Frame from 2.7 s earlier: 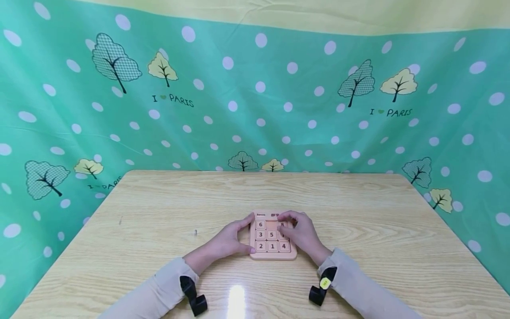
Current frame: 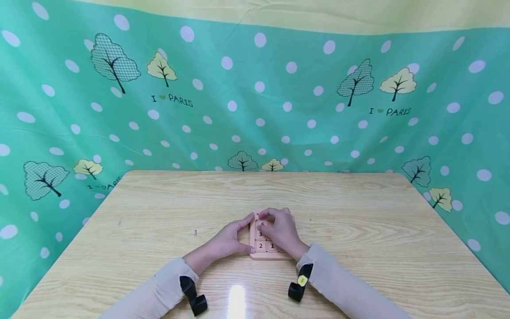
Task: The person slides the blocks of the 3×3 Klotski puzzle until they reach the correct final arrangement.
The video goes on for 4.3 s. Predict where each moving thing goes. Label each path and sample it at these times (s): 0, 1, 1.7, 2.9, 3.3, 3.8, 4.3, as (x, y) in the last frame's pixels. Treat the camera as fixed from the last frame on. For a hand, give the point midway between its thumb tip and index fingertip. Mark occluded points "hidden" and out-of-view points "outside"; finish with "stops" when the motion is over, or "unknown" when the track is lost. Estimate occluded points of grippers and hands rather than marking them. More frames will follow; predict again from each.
wooden puzzle tile 3: (261, 235) (261, 235) (261, 235) (260, 229) (260, 227) stops

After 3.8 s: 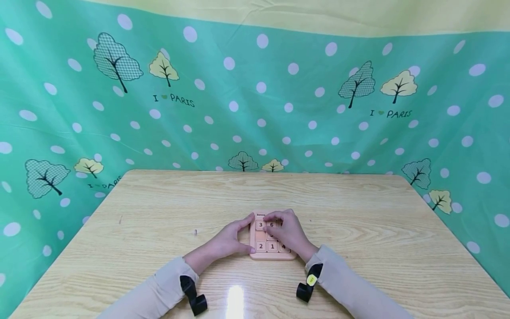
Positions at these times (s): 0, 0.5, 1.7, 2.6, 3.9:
wooden puzzle tile 2: (261, 246) (261, 246) (261, 246) (260, 237) (261, 235)
right hand: (260, 226) (262, 227) (261, 247) (260, 238) (273, 249)

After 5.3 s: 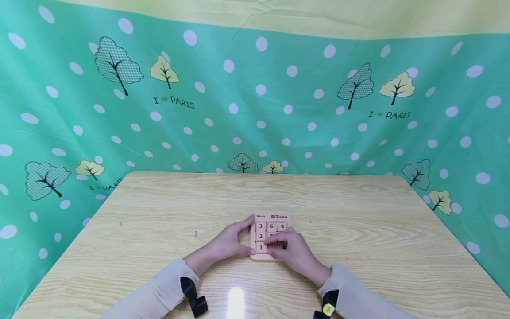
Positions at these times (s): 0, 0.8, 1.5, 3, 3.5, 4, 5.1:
wooden puzzle tile 4: (284, 247) (284, 247) (284, 247) (273, 247) stops
right hand: (263, 250) (275, 250) (285, 251) (277, 251) (276, 249) (282, 239) (285, 240)

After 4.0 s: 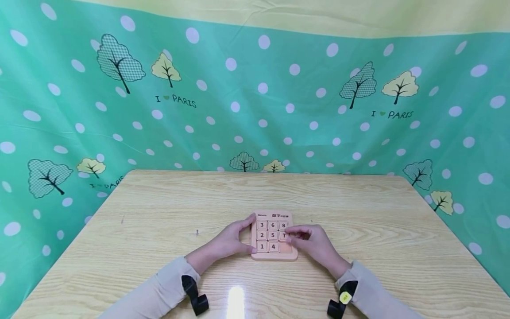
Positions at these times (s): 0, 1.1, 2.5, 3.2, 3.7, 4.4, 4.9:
wooden puzzle tile 7: (284, 236) (284, 236) (285, 246) stops
right hand: (283, 238) (286, 239) (287, 245) (287, 235) (287, 229) (285, 228) (285, 233)

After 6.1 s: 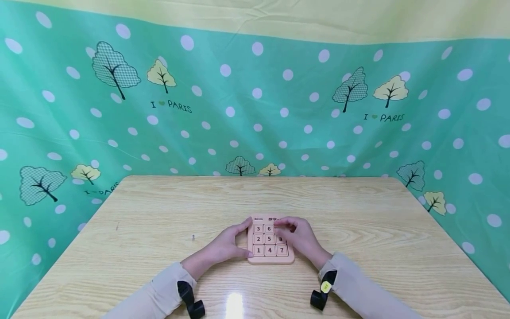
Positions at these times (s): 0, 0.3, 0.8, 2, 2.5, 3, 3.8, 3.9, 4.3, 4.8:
wooden puzzle tile 6: (269, 229) (269, 229) (270, 228) (277, 228) (280, 228) (280, 228) hidden hidden hidden hidden
right hand: (271, 229) (267, 227) (262, 228) (267, 229) (272, 229) (267, 228) (257, 229) (256, 229) (253, 229) (251, 229)

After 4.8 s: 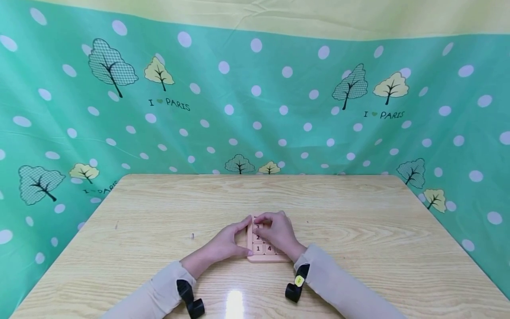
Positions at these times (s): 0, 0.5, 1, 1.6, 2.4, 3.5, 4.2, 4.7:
wooden puzzle tile 3: (257, 227) (258, 226) (266, 226) (268, 226) hidden (269, 228) stops
right hand: (251, 228) (250, 228) (258, 229) (262, 228) (257, 236) (257, 231) (257, 229) (257, 244)

